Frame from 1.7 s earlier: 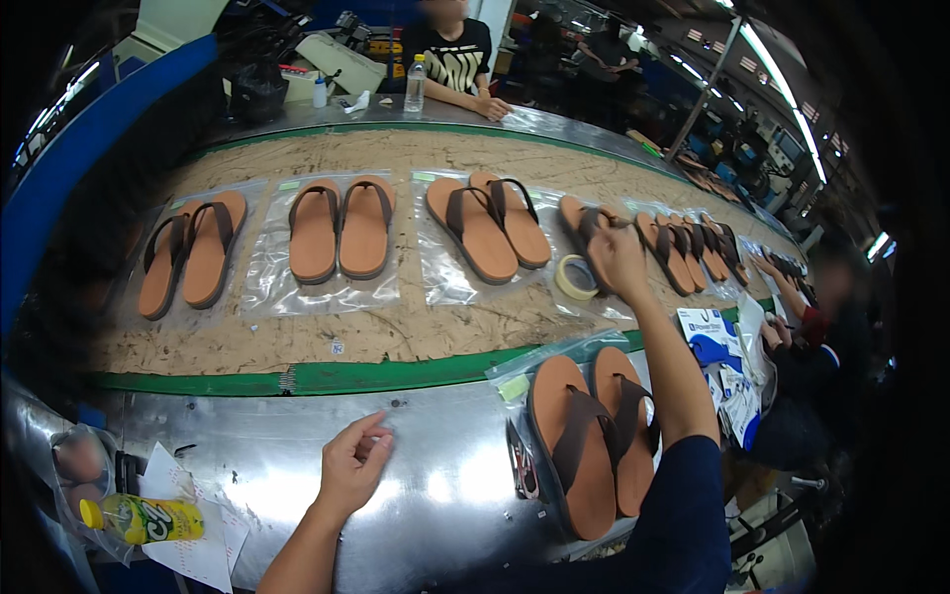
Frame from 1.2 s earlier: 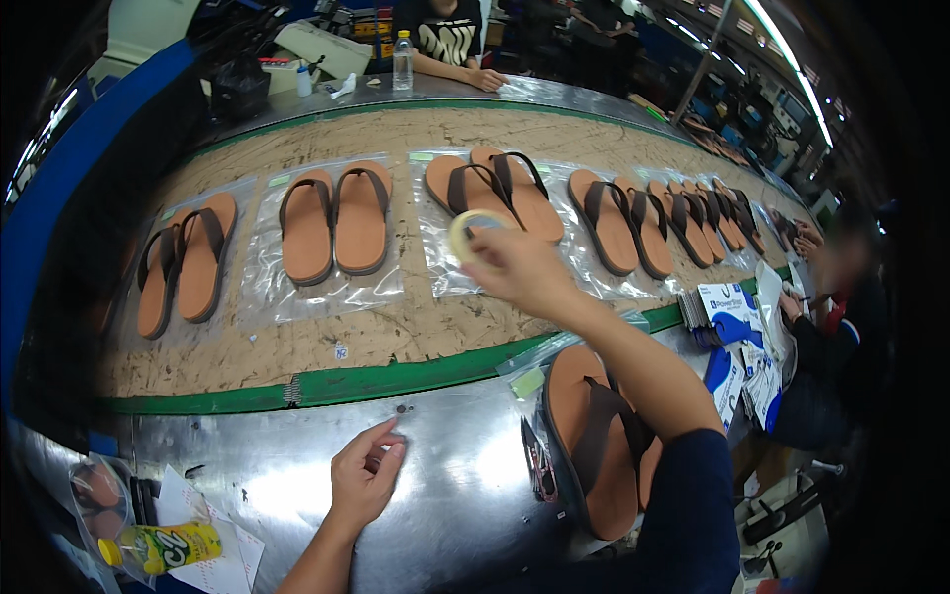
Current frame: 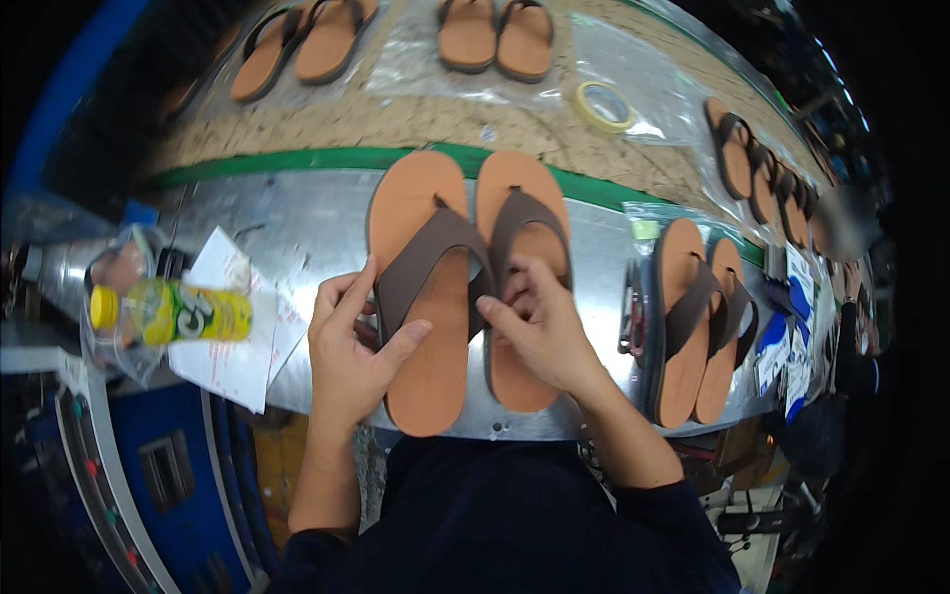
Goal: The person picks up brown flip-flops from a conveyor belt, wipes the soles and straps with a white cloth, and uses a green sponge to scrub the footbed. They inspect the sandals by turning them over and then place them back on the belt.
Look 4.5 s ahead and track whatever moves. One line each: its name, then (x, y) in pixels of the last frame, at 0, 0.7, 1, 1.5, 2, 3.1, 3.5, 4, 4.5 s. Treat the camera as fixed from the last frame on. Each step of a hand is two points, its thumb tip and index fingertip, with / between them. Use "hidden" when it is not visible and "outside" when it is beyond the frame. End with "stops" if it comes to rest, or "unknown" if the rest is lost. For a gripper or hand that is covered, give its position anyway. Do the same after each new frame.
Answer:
brown flip-flop: (423, 290) (420, 287) (417, 288) (409, 287) (492, 158) (427, 153) (415, 141) (452, 157) (452, 171)
brown flip-flop: (524, 275) (517, 272) (514, 279) (509, 278) (574, 180) (600, 163) (617, 157) (624, 174) (599, 189)
left hand: (422, 320)/(374, 254) (385, 307)/(353, 261) (486, 290)/(447, 197) (402, 311)/(358, 264) (510, 194)/(526, 183) (364, 163)/(461, 150) (447, 168)/(375, 132) (356, 157)/(428, 125) (373, 169)/(450, 141)
right hand: (487, 302)/(498, 268) (511, 303)/(530, 252) (570, 283)/(575, 248) (542, 301)/(547, 278) (569, 222)/(545, 204) (629, 215)/(605, 168) (601, 215)/(637, 177) (701, 215)/(651, 164) (671, 209)/(620, 164)

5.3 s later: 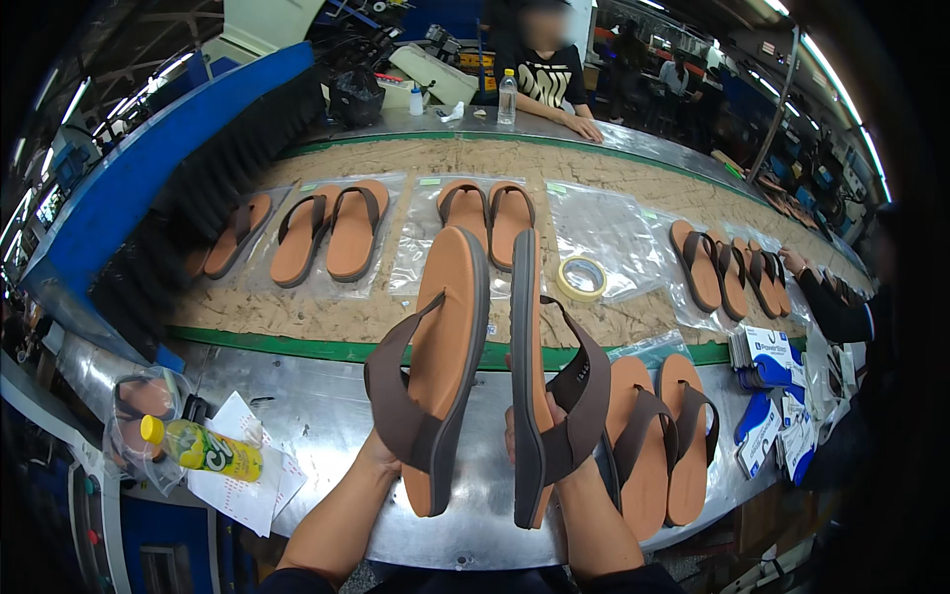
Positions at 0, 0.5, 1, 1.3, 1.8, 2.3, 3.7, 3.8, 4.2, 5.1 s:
brown flip-flop: (439, 364) (428, 326) (424, 368) (392, 397) (379, 390) (371, 386) (572, 358) (567, 363) (590, 362) (617, 348)
brown flip-flop: (545, 379) (560, 322) (520, 366) (477, 387) (472, 363) (459, 358) (506, 363) (504, 367) (525, 363) (523, 335)
left hand: (414, 401)/(433, 369) (410, 380)/(366, 346) (384, 381)/(417, 346) (400, 415)/(415, 387) (400, 383)/(437, 367) (374, 372)/(417, 352) (530, 498)/(534, 490) (529, 496)/(529, 489) (527, 489)/(522, 482) (450, 422)/(443, 428)
right hand: (550, 395)/(512, 383) (556, 378)/(613, 345) (524, 387)/(526, 352) (487, 409)/(500, 377) (395, 492)/(394, 464) (410, 480)/(394, 454) (561, 398)/(543, 379) (564, 400)/(543, 383) (574, 403)/(548, 391) (591, 390)/(573, 368)

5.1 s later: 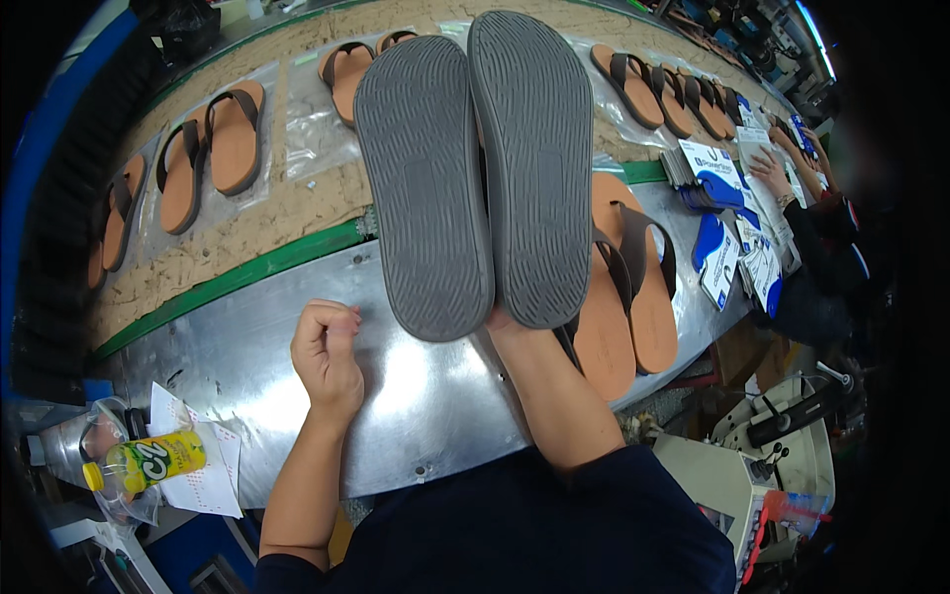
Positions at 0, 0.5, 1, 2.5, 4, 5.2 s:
roll of masking tape: hidden hidden hidden (523, 98) (327, 150) (327, 150)
brown flip-flop: (534, 171) (514, 168) (511, 176) (528, 55) stops
brown flip-flop: (423, 186) (401, 203) (406, 201) (594, 67) stops
brown flip-flop: (344, 79) (344, 79) (344, 79) (344, 79) (243, 274) (272, 262)
brown flip-flop: (398, 40) (398, 40) (398, 40) (398, 40) (302, 263) (271, 329)
left hand: (349, 312)/(345, 322) (355, 306)/(330, 251) (410, 345)/(340, 253) (340, 273)/(336, 259) (230, 310)/(214, 284) (274, 312)/(267, 278)
right hand: (514, 225)/(484, 204) (492, 210)/(465, 188) (496, 218)/(476, 193) (510, 112)/(526, 103) (359, 180)/(375, 168) (502, 347)/(504, 323)

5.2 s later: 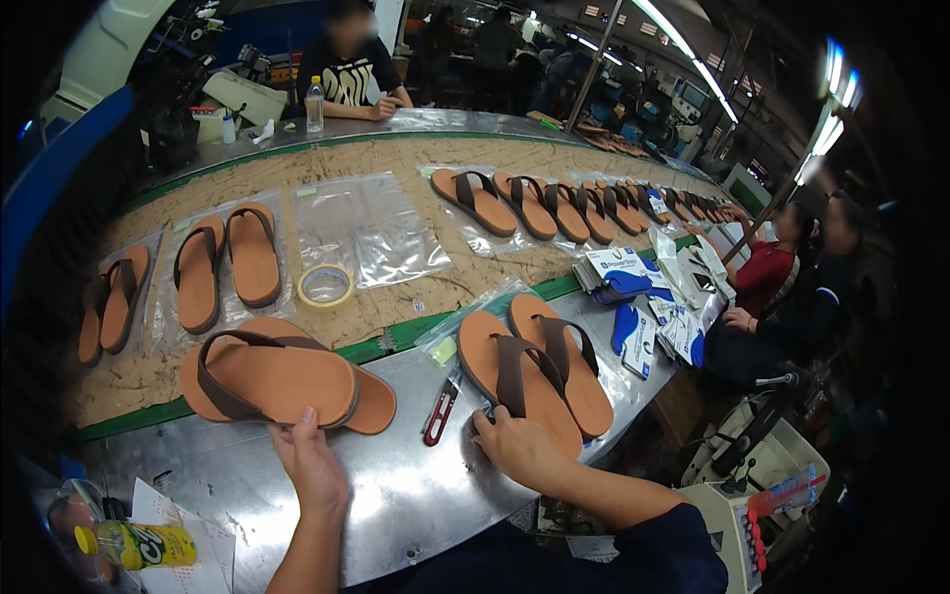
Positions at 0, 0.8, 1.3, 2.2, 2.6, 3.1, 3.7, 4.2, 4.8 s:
brown flip-flop: (270, 380) (214, 394) (210, 298) (216, 335) (202, 338) (216, 343) (247, 333) (250, 319) (210, 328)
green sponge: (488, 417) (427, 388) (361, 352) (332, 314) (331, 318) (352, 303) (385, 267) (370, 273) (315, 331)
left hand: (301, 411)/(286, 385) (260, 415)/(228, 396) (228, 306)/(234, 289) (244, 325)/(255, 295) (234, 325)/(242, 300) (254, 332)/(241, 305) (292, 331)/(267, 296) (260, 318)/(275, 297) (228, 324)/(240, 295)
right hand: (486, 440)/(484, 421) (438, 376)/(422, 356) (358, 352)/(365, 329) (305, 319)/(317, 282) (303, 317)/(315, 287) (314, 311)/(330, 276) (359, 262)/(385, 232) (357, 258)/(372, 233) (290, 332)/(301, 296)

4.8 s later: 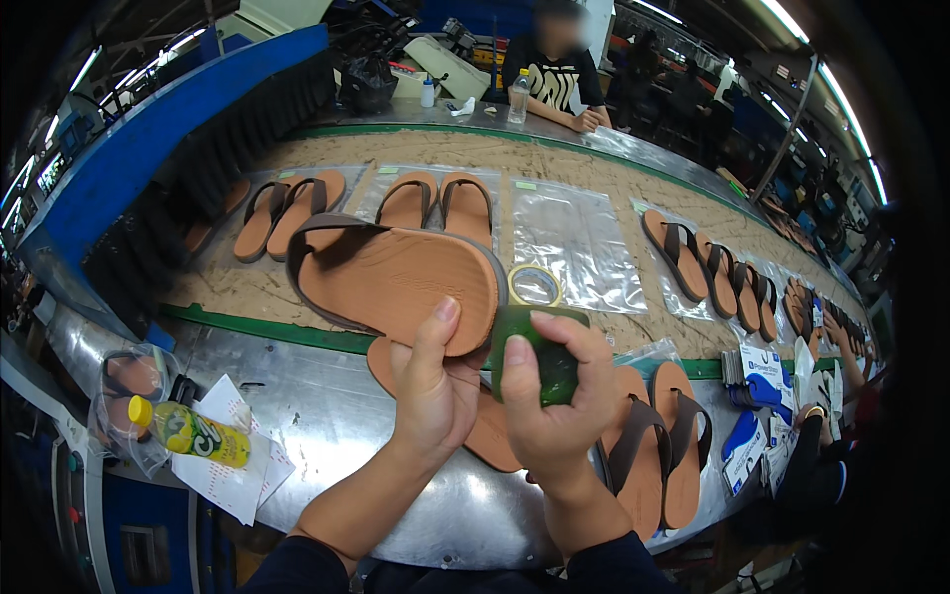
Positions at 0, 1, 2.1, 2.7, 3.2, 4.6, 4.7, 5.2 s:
brown flip-flop: (395, 284) (388, 223) (402, 391) (387, 418) (383, 416) (416, 329) (432, 348) (447, 375)
brown flip-flop: (468, 413) (468, 413) (478, 393) (453, 421) (448, 420) (517, 334) (515, 351) (503, 374)
green sponge: (539, 353) (529, 426) hidden hidden hidden hidden hidden hidden
left hand: (436, 300)/(454, 273) (421, 309)/(395, 241) (391, 403)/(376, 368) (415, 435)/(341, 386) (365, 412)/(336, 391) (396, 364)/(378, 330) (410, 370)/(409, 345) (448, 394)/(451, 359)
right hand: (509, 341)/(543, 315) (530, 404)/(546, 378) (499, 394)/(514, 370) (484, 418)/(498, 380) (472, 412)/(499, 367) (526, 383)/(547, 347) (523, 385)/(520, 363) (503, 397)/(483, 388)

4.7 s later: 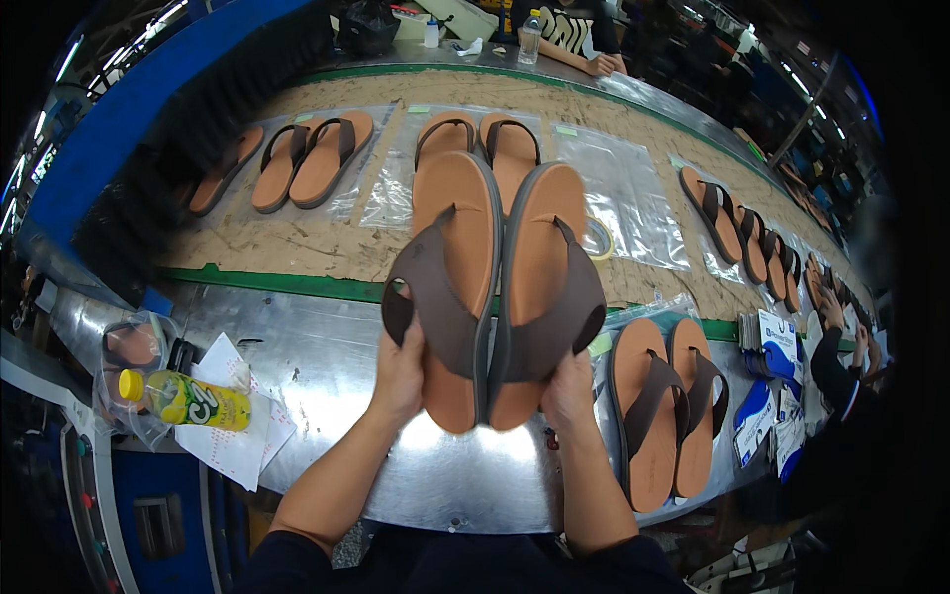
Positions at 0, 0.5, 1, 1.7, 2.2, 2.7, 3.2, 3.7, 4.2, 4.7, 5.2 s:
brown flip-flop: (450, 290) (466, 318) (444, 312) (409, 273) (432, 279) (440, 274) (381, 298) (394, 433) stops
brown flip-flop: (540, 294) (528, 320) (555, 318) (544, 306) (534, 289) (537, 298) (534, 300) (444, 380) (446, 307) (434, 298) (432, 305)
small white cloth: (241, 373) (241, 373) (241, 373) (241, 373) (241, 373) (241, 373) (241, 373) (241, 373) (241, 373) (175, 319) (109, 386)
left hand: (425, 314)/(423, 286) (468, 341)/(469, 302) (424, 323)/(446, 307) (343, 342)/(391, 299) (435, 355)/(383, 257) (444, 365)/(388, 260) (333, 291)/(369, 263) (406, 317)/(389, 265) (408, 287)/(398, 270) (426, 308)/(407, 285) (398, 295)/(392, 273)
right hand: (548, 333)/(544, 307) (526, 345)/(503, 333) (552, 334)/(530, 316) (599, 357)/(540, 320) (506, 385)/(575, 295) (531, 361)/(568, 281) (544, 364)/(558, 285) (494, 401)/(470, 362) (261, 357)/(250, 353) (185, 321)/(190, 314) (130, 397)/(127, 381)

